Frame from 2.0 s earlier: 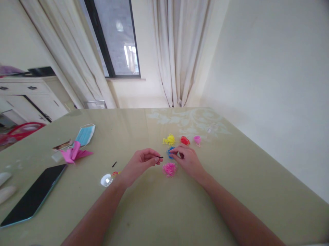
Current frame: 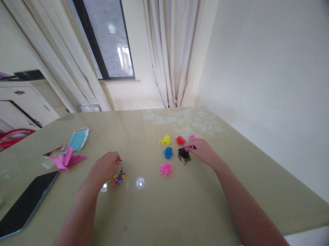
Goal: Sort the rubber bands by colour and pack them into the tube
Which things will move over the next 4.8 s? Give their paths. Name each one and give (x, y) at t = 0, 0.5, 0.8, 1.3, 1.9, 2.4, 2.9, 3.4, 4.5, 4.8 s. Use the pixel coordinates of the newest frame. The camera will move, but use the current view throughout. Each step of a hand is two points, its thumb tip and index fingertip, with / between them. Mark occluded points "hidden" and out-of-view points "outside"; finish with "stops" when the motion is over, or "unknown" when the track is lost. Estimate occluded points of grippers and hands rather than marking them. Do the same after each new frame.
black rubber band: (121, 161) (158, 160) (159, 162) (171, 152) (184, 145) hidden hidden hidden hidden hidden
blue rubber band: hidden hidden hidden hidden hidden (139, 158) (160, 162) (170, 146) hidden hidden
left hand: (118, 160)/(119, 162) (157, 161)/(157, 162) (160, 163)/(160, 163) (152, 161)/(152, 161) (123, 168)/(126, 168) (140, 156)/(139, 156) (158, 161)/(155, 160) (134, 154)/(134, 155) (140, 156)/(140, 155) (143, 151)/(142, 150)
right hand: (185, 148)/(183, 150) (160, 161)/(159, 162) (162, 160)/(161, 161) (173, 152)/(173, 154) (185, 146)/(185, 148) (181, 146)/(182, 147) (162, 161)/(162, 162) (172, 147)/(171, 147) (170, 150)/(168, 151) (170, 150)/(168, 152)

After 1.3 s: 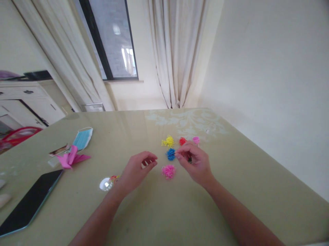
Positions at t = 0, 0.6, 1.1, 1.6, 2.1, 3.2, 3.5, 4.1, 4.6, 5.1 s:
bunch of mixed-colour rubber bands: (114, 178) (114, 178) (114, 178) (114, 178) (114, 178) (114, 178) (114, 178) (114, 178) (114, 178) (124, 178)
black rubber band: (176, 155) (187, 147) hidden hidden hidden hidden hidden hidden hidden hidden
blue rubber band: hidden hidden (141, 159) (162, 164) (173, 148) hidden hidden hidden hidden hidden
yellow rubber band: hidden hidden hidden hidden hidden (144, 155) (148, 154) (169, 140) hidden hidden
left hand: (154, 163)/(154, 162) (125, 169)/(128, 168) (143, 156)/(141, 157) (161, 163)/(158, 161) (136, 154)/(136, 156) (143, 157)/(142, 155) (146, 152)/(145, 151) (170, 140)/(168, 140) (140, 148)/(138, 145) (127, 172)/(126, 172)
right hand: (176, 154)/(176, 156) (187, 147)/(188, 150) (184, 148)/(185, 149) (165, 163)/(164, 164) (174, 148)/(174, 149) (172, 152)/(170, 153) (173, 151)/(170, 153) (177, 146)/(174, 146) (176, 146)/(174, 147) (174, 148)/(172, 149)

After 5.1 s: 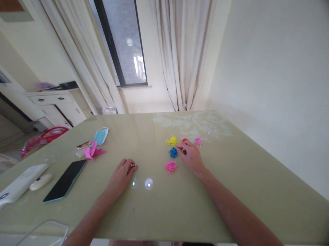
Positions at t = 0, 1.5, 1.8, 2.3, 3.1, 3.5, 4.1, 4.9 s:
bunch of mixed-colour rubber bands: (132, 166) (145, 151) stops
left hand: (135, 166)/(134, 166) (149, 146)/(146, 149) (149, 146)/(148, 149) (152, 146)/(151, 149) (150, 155)/(150, 155) (148, 155)/(149, 156) (152, 149)/(153, 151) (162, 154)/(163, 155)
right hand: (177, 147)/(175, 148) (175, 153)/(173, 153) (174, 153)/(172, 154) (171, 154)/(170, 153) (180, 146)/(177, 147) (182, 145)/(180, 144) (178, 142)/(178, 146) (165, 157)/(165, 157)

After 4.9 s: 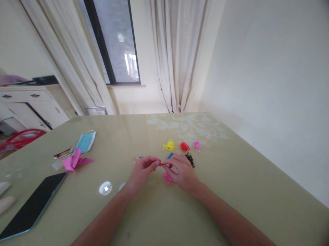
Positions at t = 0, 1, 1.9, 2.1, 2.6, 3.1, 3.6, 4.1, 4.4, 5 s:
red rubber band: (162, 165) (187, 144) hidden hidden hidden hidden hidden hidden hidden hidden
pink rubber band: hidden hidden (159, 163) (163, 165) (175, 151) (171, 165) hidden hidden hidden hidden
red rubber band: hidden hidden hidden hidden hidden hidden (161, 164) (164, 166) (177, 153) (187, 144)
blue rubber band: hidden hidden (135, 152) (135, 152) (135, 152) (135, 152) (135, 152) (135, 152) (140, 153) (151, 157)
left hand: (161, 162)/(161, 163) (148, 158)/(150, 159) (159, 160)/(159, 159) (162, 163)/(161, 162) (145, 160)/(147, 158) (143, 158)/(146, 157) (161, 164)/(161, 164) (162, 164)/(163, 165) (135, 152)/(136, 150) (136, 151)/(137, 153)
right hand: (164, 164)/(163, 165) (188, 142)/(187, 145) (163, 167)/(163, 162) (164, 166)/(162, 165) (180, 150)/(178, 151) (171, 163)/(171, 167) (165, 167)/(165, 163) (167, 165)/(166, 166) (179, 151)/(178, 152) (187, 142)/(186, 143)

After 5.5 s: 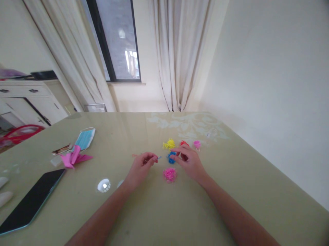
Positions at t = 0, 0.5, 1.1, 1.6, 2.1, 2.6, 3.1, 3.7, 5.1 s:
blue rubber band: (159, 158) (164, 163) (176, 153) hidden hidden hidden hidden hidden hidden
blue rubber band: hidden hidden hidden (150, 157) (163, 163) (173, 155) hidden hidden hidden
black rubber band: hidden hidden hidden hidden hidden (146, 157) (150, 159) (159, 162) (189, 152)
left hand: (157, 157)/(157, 161) (162, 162)/(163, 165) (148, 159)/(149, 160) (150, 156)/(151, 158) (161, 161)/(162, 163) (143, 158)/(144, 159) (147, 156)/(148, 157) (156, 159)/(156, 160) (141, 152)/(141, 154)
right hand: (172, 154)/(171, 151) (167, 161)/(167, 163) (175, 151)/(176, 153) (174, 155)/(173, 157) (166, 161)/(165, 163) (173, 155)/(173, 156) (174, 155)/(172, 157) (169, 158)/(168, 159) (188, 148)/(187, 153)

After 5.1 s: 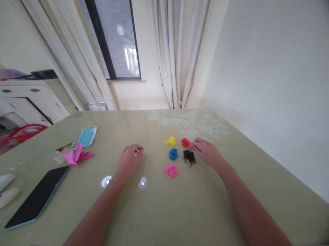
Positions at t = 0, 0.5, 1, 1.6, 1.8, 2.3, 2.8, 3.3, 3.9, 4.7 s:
black rubber band: hidden (160, 156) (175, 155) (191, 151) (192, 154) hidden hidden hidden hidden hidden
pink rubber band: hidden hidden hidden hidden hidden (165, 159) (169, 156) (172, 160) hidden hidden
pink rubber band: hidden hidden hidden hidden hidden hidden hidden hidden (163, 159) (175, 156)
left hand: (142, 149)/(143, 151) (159, 156)/(160, 155) (148, 155)/(149, 152) (144, 152)/(144, 154) (148, 150)/(148, 152) (165, 162)/(165, 160) (144, 151)/(144, 148) (143, 152)/(144, 154) (163, 160)/(162, 159) (141, 156)/(142, 154)
right hand: (190, 145)/(189, 150) (169, 159)/(166, 156) (174, 153)/(174, 156) (190, 150)/(190, 153) (192, 152)/(190, 153) (166, 161)/(165, 159) (173, 157)/(172, 156) (172, 159)/(172, 160) (169, 164)/(169, 161) (176, 156)/(175, 156)

